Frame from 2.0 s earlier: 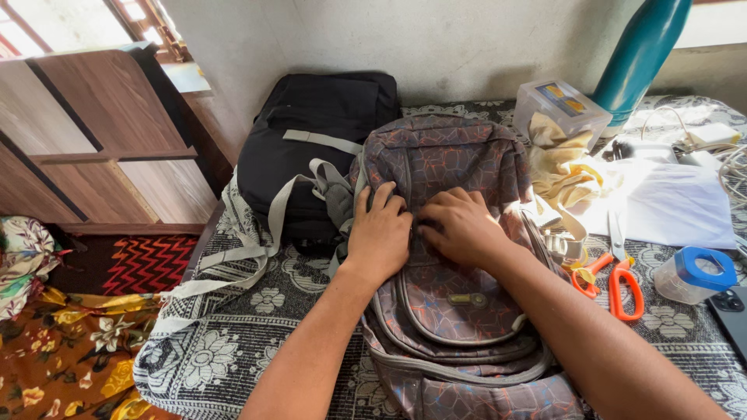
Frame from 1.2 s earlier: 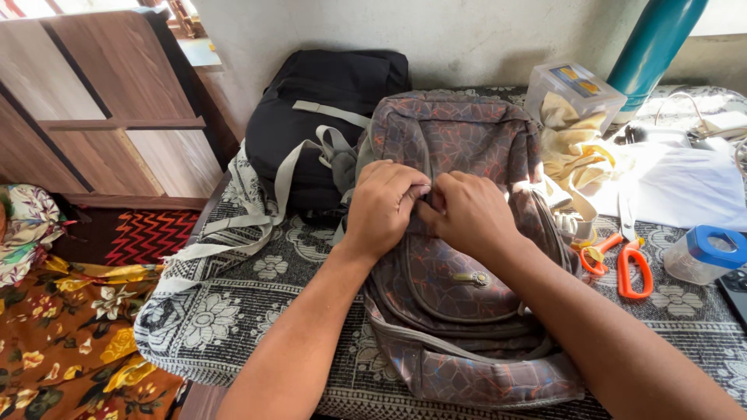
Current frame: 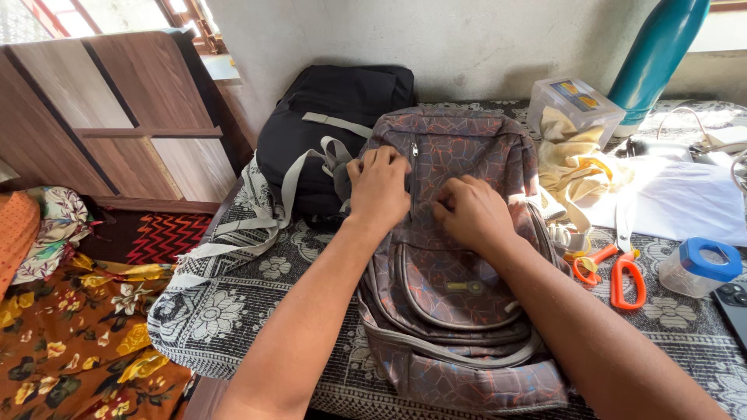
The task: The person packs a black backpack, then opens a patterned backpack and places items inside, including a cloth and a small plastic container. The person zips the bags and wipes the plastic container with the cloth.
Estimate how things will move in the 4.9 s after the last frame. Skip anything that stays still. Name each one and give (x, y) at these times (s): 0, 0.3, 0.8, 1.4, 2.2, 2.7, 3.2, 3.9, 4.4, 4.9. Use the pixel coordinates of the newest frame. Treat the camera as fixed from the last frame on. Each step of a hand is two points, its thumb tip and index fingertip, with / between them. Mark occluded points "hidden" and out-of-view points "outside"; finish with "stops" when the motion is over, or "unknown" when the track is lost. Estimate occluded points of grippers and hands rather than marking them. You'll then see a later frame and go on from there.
patterned grey and orange backpack: (458, 254) (453, 255) (457, 252) (457, 252) (453, 249) (453, 248) (450, 245) (435, 245) (443, 249) (456, 250)
stack of phone cases: hidden hidden hidden hidden hidden (443, 165) (405, 153) (365, 137) (342, 145) (526, 151)
left hand: (402, 192)/(409, 168) (416, 195)/(404, 177) (425, 200)/(434, 173) (419, 201)/(418, 156) (415, 182)/(417, 153) (445, 191)/(441, 145) (419, 171)/(405, 137) (361, 132)/(341, 118) (311, 135)/(288, 125) (471, 148)/(442, 127)
right hand: (435, 209)/(444, 202) (435, 197)/(442, 180) (439, 205)/(453, 156) (459, 184)/(459, 163) (451, 188)/(457, 162) (453, 184)/(458, 154) (461, 179)/(462, 157) (452, 181)/(456, 166) (449, 170)/(453, 163) (491, 143)/(486, 135)

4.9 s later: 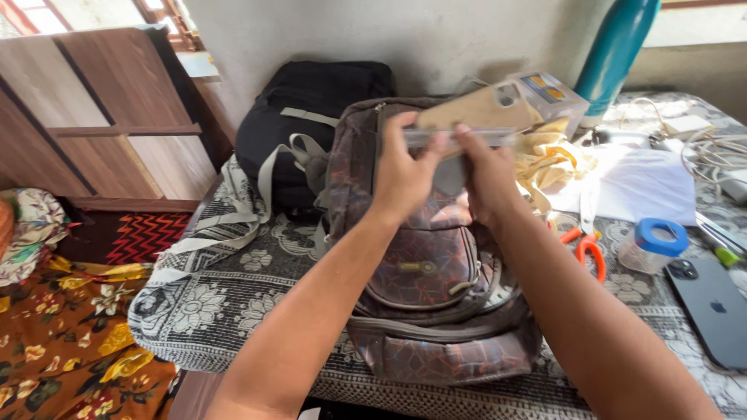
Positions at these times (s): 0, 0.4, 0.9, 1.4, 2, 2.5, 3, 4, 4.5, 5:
patterned grey and orange backpack: (430, 239) (430, 239) (435, 228) (439, 234) (432, 229) (432, 229) (437, 228) (439, 232) (455, 226) (460, 193)
stack of phone cases: (473, 126) (624, 154) (611, 195) stops
red round-framed eyeglasses: hidden hidden hidden hidden (359, 110) (570, 116) (619, 158) (625, 177) stops
left hand: (442, 134)/(415, 114) (391, 150)/(389, 120) (407, 188)/(410, 173) (412, 200)/(418, 193) (373, 117)/(357, 96) (390, 146)/(399, 129) (417, 183)/(425, 148) (403, 139)/(403, 142) (390, 211)/(332, 177) (377, 173)/(369, 130)
right hand: (463, 129)/(459, 122) (618, 145)/(609, 143) (562, 138)/(529, 150) (476, 164)/(476, 175) (467, 164)/(464, 160) (557, 122)/(556, 116) (598, 144)/(589, 143) (480, 197)/(510, 150) (513, 151)/(524, 124) (536, 151)/(570, 101)

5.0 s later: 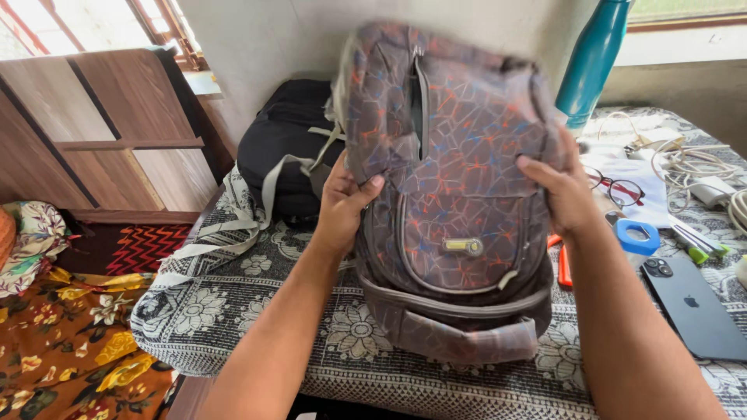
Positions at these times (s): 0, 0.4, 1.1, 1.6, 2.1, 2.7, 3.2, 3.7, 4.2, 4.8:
patterned grey and orange backpack: (455, 196) (443, 188) (435, 218) (428, 229) (429, 220) stops
left hand: (380, 179)/(373, 141) (382, 144)/(371, 120) (440, 288)/(447, 250) (396, 148)/(402, 156) (436, 235)/(435, 228) (439, 250)/(439, 239) (452, 271)/(451, 257) (452, 280)/(460, 257) (357, 245)/(357, 242) (396, 225)/(389, 217)
right hand: (523, 160)/(552, 118) (506, 137)/(518, 94) (496, 182)/(496, 175) (451, 217)/(482, 176) (492, 226)/(480, 194) (476, 249)/(486, 257) (451, 257)/(443, 256) (473, 266)/(467, 257) (470, 204)/(472, 198) (462, 235)/(465, 214)

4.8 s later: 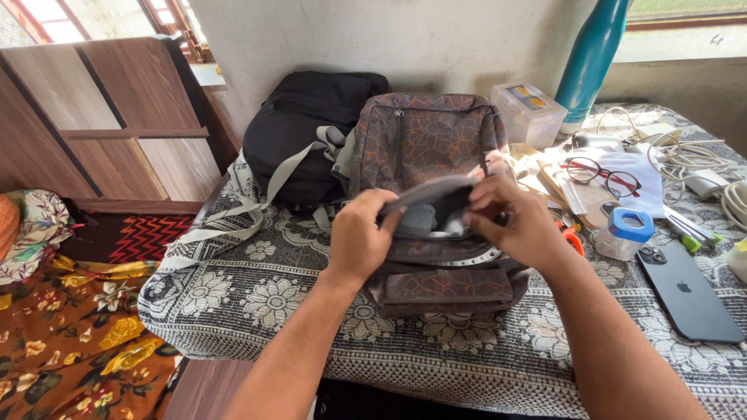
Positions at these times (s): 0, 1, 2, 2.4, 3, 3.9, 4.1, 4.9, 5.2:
small white plastic case: (453, 228) hidden (437, 220) (571, 133) (644, 192) stops
left hand: (404, 209)/(396, 201) (399, 213)/(381, 211) (391, 210)/(371, 211) (387, 208)/(368, 210) (392, 212)/(372, 213) (411, 244)/(395, 190) (393, 204)/(388, 173) (405, 256)/(426, 202) (417, 250)/(426, 232)
right hand: (467, 220)/(471, 199) (441, 254)/(435, 251) (449, 217)/(450, 223) (578, 144)/(574, 134) (613, 186)/(616, 166) (473, 217)/(477, 172) (499, 190)/(496, 159) (517, 167)/(510, 166) (520, 171)/(514, 149)

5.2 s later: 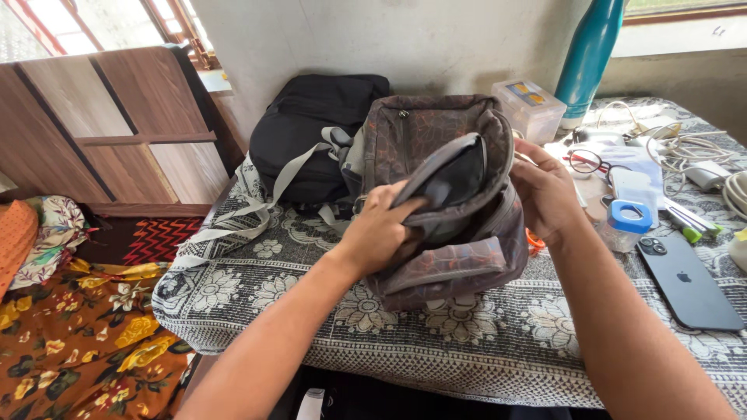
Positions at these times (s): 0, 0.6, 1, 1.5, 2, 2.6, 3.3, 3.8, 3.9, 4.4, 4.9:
left hand: (417, 244)/(425, 227) (438, 265)/(438, 247) (400, 184)/(388, 180) (406, 200)/(416, 186) (507, 193)/(464, 169) (451, 200)/(461, 192) (489, 192)/(482, 183) (485, 162)/(472, 168) (488, 159)/(473, 162) (502, 228)/(502, 205) (473, 238)/(472, 229)
right hand: (515, 164)/(508, 143) (497, 199)/(484, 151) (502, 190)/(494, 181) (488, 205)/(493, 174) (505, 194)/(492, 151) (486, 210)/(484, 198) (506, 202)/(507, 201) (506, 216)/(502, 223) (503, 240)/(503, 243) (507, 197)/(503, 213) (505, 231)/(491, 227)

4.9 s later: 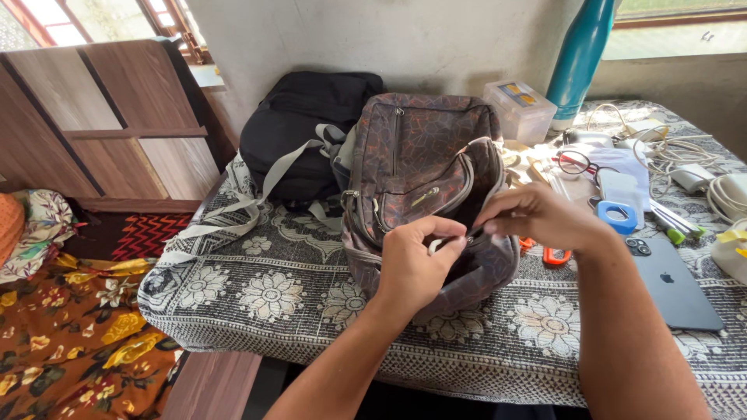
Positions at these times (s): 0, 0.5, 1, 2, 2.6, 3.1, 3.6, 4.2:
patterned grey and orange backpack: (427, 204) (439, 202) (437, 209) (449, 186) (430, 201) (426, 188) (424, 199) (428, 206)
left hand: (462, 239)/(461, 229) (369, 218)/(367, 212) (374, 213)/(374, 207) (366, 171)/(355, 162) (433, 298)/(429, 287) (376, 156)/(376, 149) (358, 214)/(363, 216) (405, 272)/(413, 275)
right hand: (496, 232)/(482, 227) (496, 184)/(496, 146) (430, 279)/(403, 245) (482, 29)/(495, 17) (427, 88)/(427, 50) (505, 131)/(507, 148) (499, 198)/(491, 197) (509, 204)/(500, 193)

